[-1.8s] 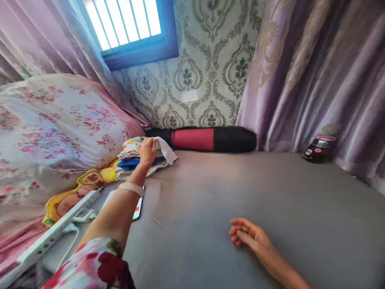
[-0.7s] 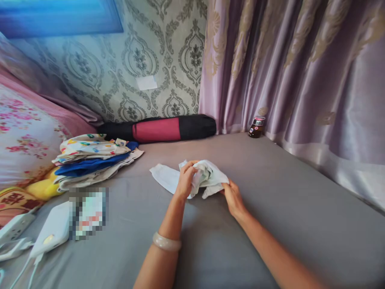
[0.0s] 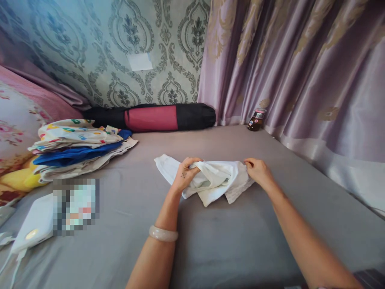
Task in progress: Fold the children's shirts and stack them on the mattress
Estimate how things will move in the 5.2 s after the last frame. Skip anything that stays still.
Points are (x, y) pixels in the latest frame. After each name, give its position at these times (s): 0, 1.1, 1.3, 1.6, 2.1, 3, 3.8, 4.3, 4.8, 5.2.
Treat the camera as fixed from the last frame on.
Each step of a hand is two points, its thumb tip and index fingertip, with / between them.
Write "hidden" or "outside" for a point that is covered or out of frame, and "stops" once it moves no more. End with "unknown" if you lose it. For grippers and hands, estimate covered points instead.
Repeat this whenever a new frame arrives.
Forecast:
white baby shirt with bear print: (211, 180) (211, 176) (211, 176) (210, 173) (197, 160) (197, 140) (195, 138) (198, 146) (199, 218) (195, 199)
left hand: (202, 166)/(203, 162) (195, 164)/(194, 166) (194, 167)/(193, 169) (188, 164)/(188, 168) (159, 136)/(161, 134) (146, 103)/(149, 101) (158, 105)/(160, 106) (151, 111)/(153, 110) (151, 137)/(148, 141) (170, 164)/(173, 162)
right hand: (244, 162)/(241, 162) (223, 150)/(222, 150) (224, 152)/(222, 152) (226, 148)/(223, 149) (231, 134)/(225, 134) (238, 103)/(231, 99) (229, 101)/(224, 103) (241, 104)/(235, 107) (226, 131)/(224, 136) (210, 159)/(209, 162)

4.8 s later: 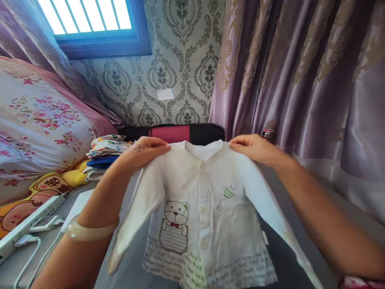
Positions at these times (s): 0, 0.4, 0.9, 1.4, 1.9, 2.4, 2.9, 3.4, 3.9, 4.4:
white baby shirt with bear print: (205, 215) (203, 211) (202, 214) (200, 200) (199, 194) (200, 187) stops
left hand: (172, 147)/(169, 151) (181, 174)/(184, 173) (190, 171)/(190, 172) (191, 163)/(189, 165) (190, 160)/(188, 161) (170, 168)/(165, 173) (157, 185)/(151, 185) (148, 171)/(146, 168) (147, 172)/(150, 170) (149, 170)/(149, 169)
right hand: (227, 145)/(226, 149) (218, 173)/(217, 175) (210, 171)/(209, 172) (206, 164)/(208, 165) (206, 160)/(206, 161) (227, 168)/(228, 173) (237, 185)/(238, 184) (250, 169)/(250, 169) (252, 171)/(250, 172) (252, 166)/(250, 166)

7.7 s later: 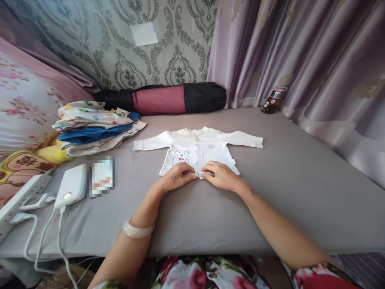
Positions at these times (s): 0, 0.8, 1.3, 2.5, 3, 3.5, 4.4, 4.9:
left hand: (197, 176)/(195, 175) (194, 163)/(193, 168) (199, 167)/(201, 163) (203, 171)/(198, 156) (199, 165)/(192, 154) (193, 163)/(185, 152) (191, 161)/(181, 152) (193, 164)/(191, 156)
right hand: (203, 174)/(201, 174) (210, 160)/(214, 167) (207, 166)/(201, 166) (208, 128)/(206, 130) (205, 126)/(201, 126) (184, 129)/(184, 130) (198, 133)/(199, 127) (202, 143)/(204, 136)

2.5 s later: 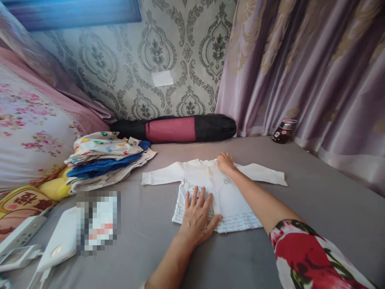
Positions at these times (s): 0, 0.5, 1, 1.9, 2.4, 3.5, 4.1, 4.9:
left hand: (222, 217)/(213, 195) (216, 208)/(205, 192) (208, 204)/(197, 188) (205, 200)/(192, 188) (208, 205)/(205, 193) (219, 222)/(217, 205) (228, 183)/(231, 181) (236, 172)/(235, 165)
right hand: (221, 159)/(217, 160) (216, 157)/(212, 157) (195, 160)/(194, 160) (211, 166)/(211, 159) (215, 177)/(216, 168) (233, 203)/(231, 190) unknown

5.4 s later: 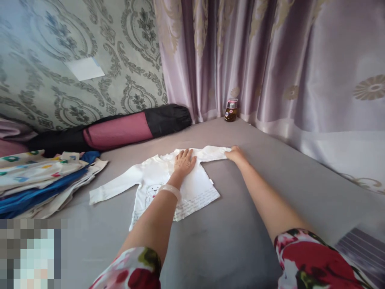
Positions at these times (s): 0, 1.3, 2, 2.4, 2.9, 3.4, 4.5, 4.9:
left hand: (195, 157)/(192, 151) (192, 161)/(193, 156) (165, 170)/(165, 162) (163, 173)/(158, 158) (161, 169)/(161, 164) (157, 172)/(160, 166) (163, 170)/(163, 164) (165, 170)/(164, 164)
right hand: (226, 154)/(229, 152) (178, 139)/(178, 140) (172, 147)/(172, 149) (163, 151)/(164, 155) (177, 154)/(181, 150) (173, 159)/(181, 152) (179, 156)/(187, 149) (175, 156)/(180, 149)

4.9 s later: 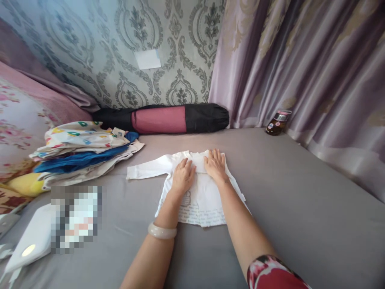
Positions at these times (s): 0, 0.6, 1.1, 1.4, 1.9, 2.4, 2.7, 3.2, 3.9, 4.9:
left hand: (194, 169)/(194, 162) (201, 180)/(197, 169) (204, 191)/(196, 174) (203, 189)/(195, 174) (202, 187)/(194, 172) unknown
right hand: (206, 158)/(211, 152) (197, 162)/(204, 154) (206, 152)/(206, 151) (208, 152)/(208, 152) (199, 149)/(197, 149) (187, 151)/(186, 151) (187, 150)/(186, 151) (187, 160)/(188, 154) (191, 160)/(195, 153) (176, 163)/(180, 154)

